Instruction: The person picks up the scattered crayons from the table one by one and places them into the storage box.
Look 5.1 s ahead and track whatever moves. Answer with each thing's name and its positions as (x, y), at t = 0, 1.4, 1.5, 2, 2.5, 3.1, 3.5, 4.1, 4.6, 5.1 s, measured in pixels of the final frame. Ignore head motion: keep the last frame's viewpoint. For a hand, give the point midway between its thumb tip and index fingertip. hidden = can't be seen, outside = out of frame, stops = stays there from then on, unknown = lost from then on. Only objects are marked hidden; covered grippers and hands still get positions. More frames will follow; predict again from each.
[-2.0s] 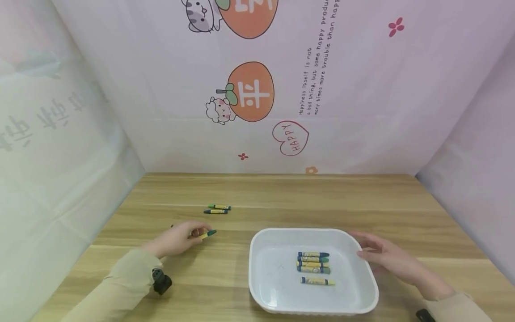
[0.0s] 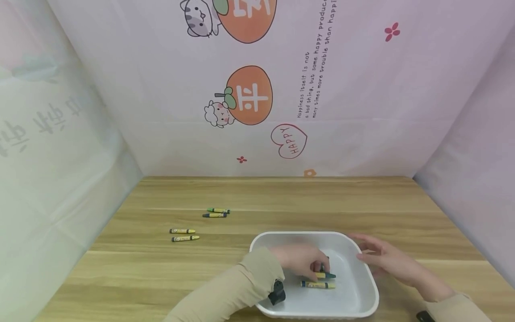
pale yellow crayon: (186, 239) (186, 239) (186, 239) (186, 239) (186, 239) (185, 239) (187, 241) (190, 243) (205, 236) (238, 223)
left hand: (326, 277) (286, 250) (277, 248) (237, 241) (202, 240) (193, 240) (195, 240) (199, 241) (213, 235) (248, 223)

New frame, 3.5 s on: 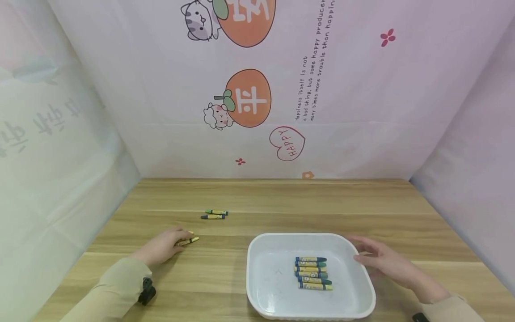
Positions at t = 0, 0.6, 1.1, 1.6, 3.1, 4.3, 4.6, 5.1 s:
pale yellow crayon: (187, 242) (189, 245) (204, 237) (238, 223) (290, 258) (280, 265) stops
left hand: (194, 242) (197, 243) (212, 236) (247, 224) (302, 259) (291, 257) (289, 246) (259, 240)

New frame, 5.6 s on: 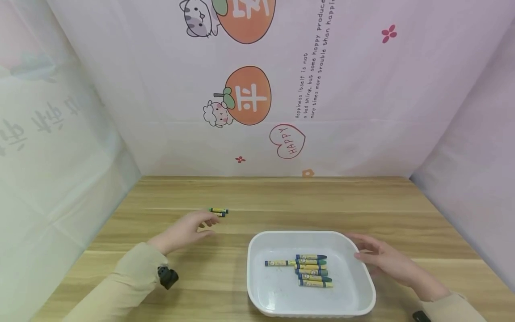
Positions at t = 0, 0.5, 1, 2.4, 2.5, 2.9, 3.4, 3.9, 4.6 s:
yellow crayon: (182, 231) (182, 231) (184, 231) (285, 253) (289, 259) (286, 268) (285, 267) (283, 268) (281, 267)
left hand: (222, 229) (199, 228) (195, 233) (297, 256) (298, 262) (295, 272) (294, 271) (291, 270) (288, 247)

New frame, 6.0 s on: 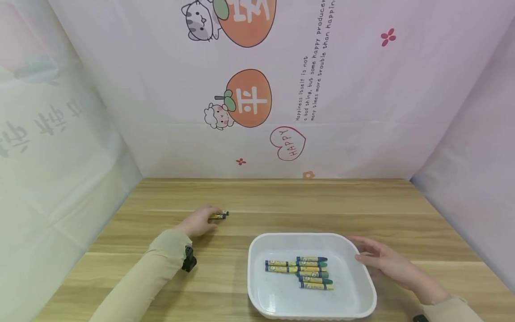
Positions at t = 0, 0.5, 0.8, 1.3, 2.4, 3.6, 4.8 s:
dark blue crayon: (215, 216) (215, 219) (217, 225) (219, 223) (287, 262) (285, 278) (284, 277)
left hand: (225, 220) (224, 222) (226, 225) (229, 224) (299, 262) (290, 277) (257, 238)

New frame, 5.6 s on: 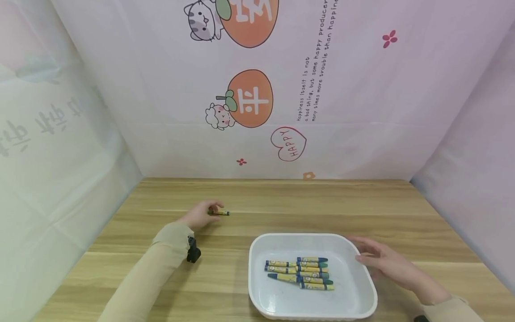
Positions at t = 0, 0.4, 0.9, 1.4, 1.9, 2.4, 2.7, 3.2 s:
light green crayon: (219, 213) (219, 212) (220, 218) (225, 216) (245, 216) (288, 259) (287, 278) (283, 284)
left hand: (227, 214) (229, 215) (227, 220) (233, 219) (254, 218) (299, 262) (296, 281) (290, 286)

